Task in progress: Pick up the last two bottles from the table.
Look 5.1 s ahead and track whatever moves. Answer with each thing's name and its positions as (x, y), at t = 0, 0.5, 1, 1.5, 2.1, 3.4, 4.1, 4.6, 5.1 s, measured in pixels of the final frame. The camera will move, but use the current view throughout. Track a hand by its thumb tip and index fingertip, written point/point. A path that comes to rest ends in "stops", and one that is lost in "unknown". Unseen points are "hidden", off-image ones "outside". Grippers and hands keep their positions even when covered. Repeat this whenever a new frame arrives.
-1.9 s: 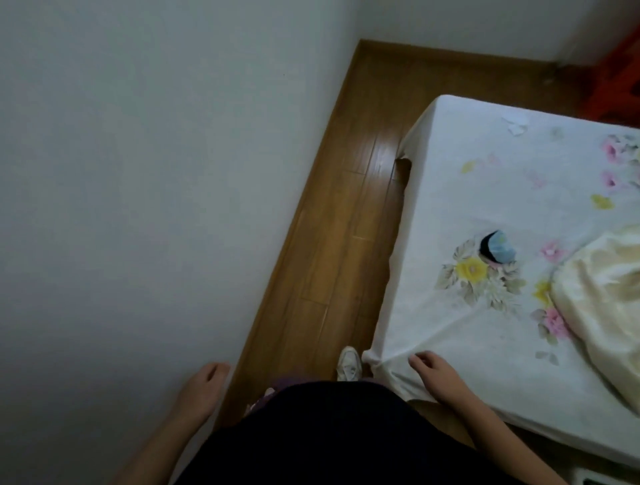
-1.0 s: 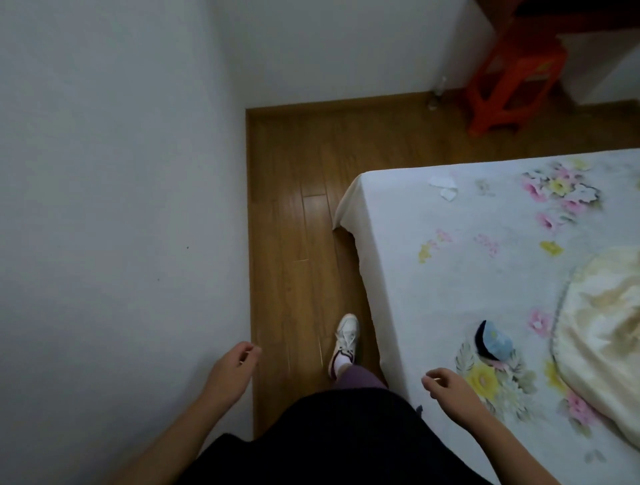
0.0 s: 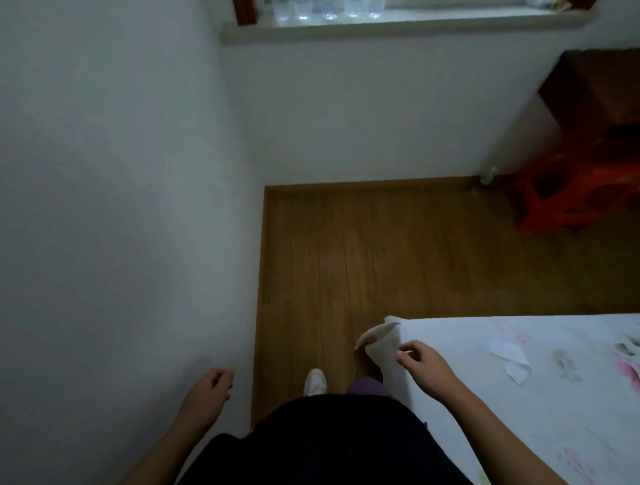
left hand: (231, 374)/(235, 387) (274, 230)/(278, 241) (314, 169)/(313, 179) (418, 116)/(410, 125) (537, 129)/(529, 134) outside outside outside outside
right hand: (396, 354)/(396, 352) (416, 276)/(417, 280) (426, 162)/(426, 166) (496, 183)/(494, 191) (595, 218)/(587, 226) outside outside outside outside

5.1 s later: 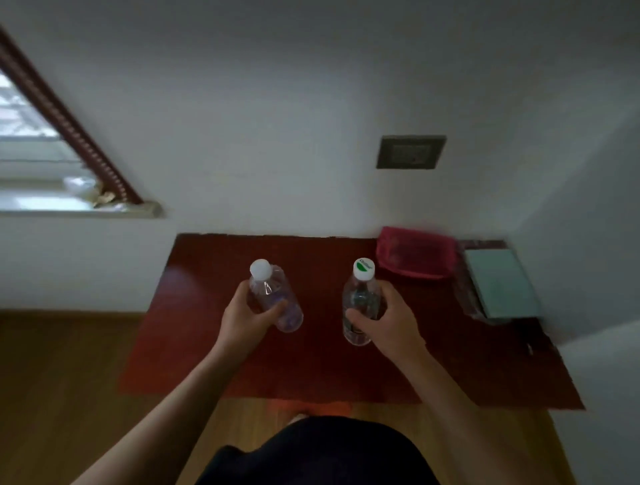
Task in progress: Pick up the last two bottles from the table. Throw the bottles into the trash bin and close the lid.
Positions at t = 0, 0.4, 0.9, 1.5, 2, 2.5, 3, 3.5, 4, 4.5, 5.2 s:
clear plastic bottle with white cap: (276, 297) (115, 484) outside outside outside outside outside outside outside hidden hidden
plastic bottle with green label: (361, 303) (236, 375) (167, 481) (132, 454) outside outside outside outside outside outside hidden
left hand: (285, 304)/(270, 287) (131, 482)/(97, 478) outside outside outside outside outside outside outside unknown
right hand: (346, 313)/(364, 286) (222, 410)/(221, 366) outside outside/(88, 472) outside outside outside outside outside outside unknown

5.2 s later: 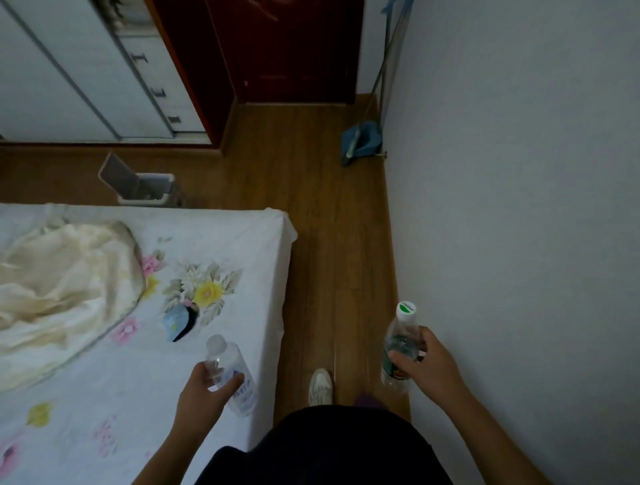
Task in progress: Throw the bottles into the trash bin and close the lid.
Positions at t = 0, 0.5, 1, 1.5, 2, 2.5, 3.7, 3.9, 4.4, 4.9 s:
clear plastic bottle with white cap: (231, 376) (272, 227) (260, 184) (251, 115) (228, 86) (213, 117) (77, 112) (66, 112) (90, 147) (125, 179)
plastic bottle with green label: (401, 349) (421, 267) (373, 141) (353, 92) (308, 56) (219, 48) (101, 76) (84, 89) (94, 122) (129, 168)
left hand: (244, 376)/(224, 369) (278, 230)/(266, 224) (267, 179)/(254, 189) (258, 112)/(247, 118) (235, 80)/(223, 88) (214, 105)/(212, 128) (79, 102)/(74, 123) (66, 101)/(64, 122) (90, 137)/(87, 154) (129, 172)/(121, 184)
right hand: (385, 353)/(402, 331) (410, 269)/(424, 258) (364, 141)/(371, 139) (344, 93)/(352, 89) (300, 55)/(306, 58) (218, 49)/(212, 50) (102, 76)/(99, 80) (86, 88)/(83, 95) (97, 121)/(91, 128) (133, 170)/(127, 171)

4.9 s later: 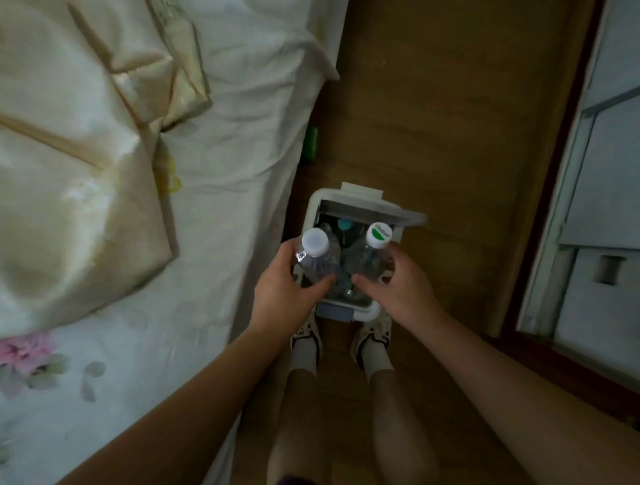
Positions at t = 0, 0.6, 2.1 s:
clear plastic bottle with white cap: (318, 260) (334, 253) hidden
gray trash bin lid: (370, 211) (370, 211) (344, 269)
left hand: (334, 277)/(309, 243) (344, 266)/(325, 242) (249, 363)/(250, 358)
right hand: (351, 276)/(367, 243) (357, 264)/(369, 251) (337, 320)/(343, 291)

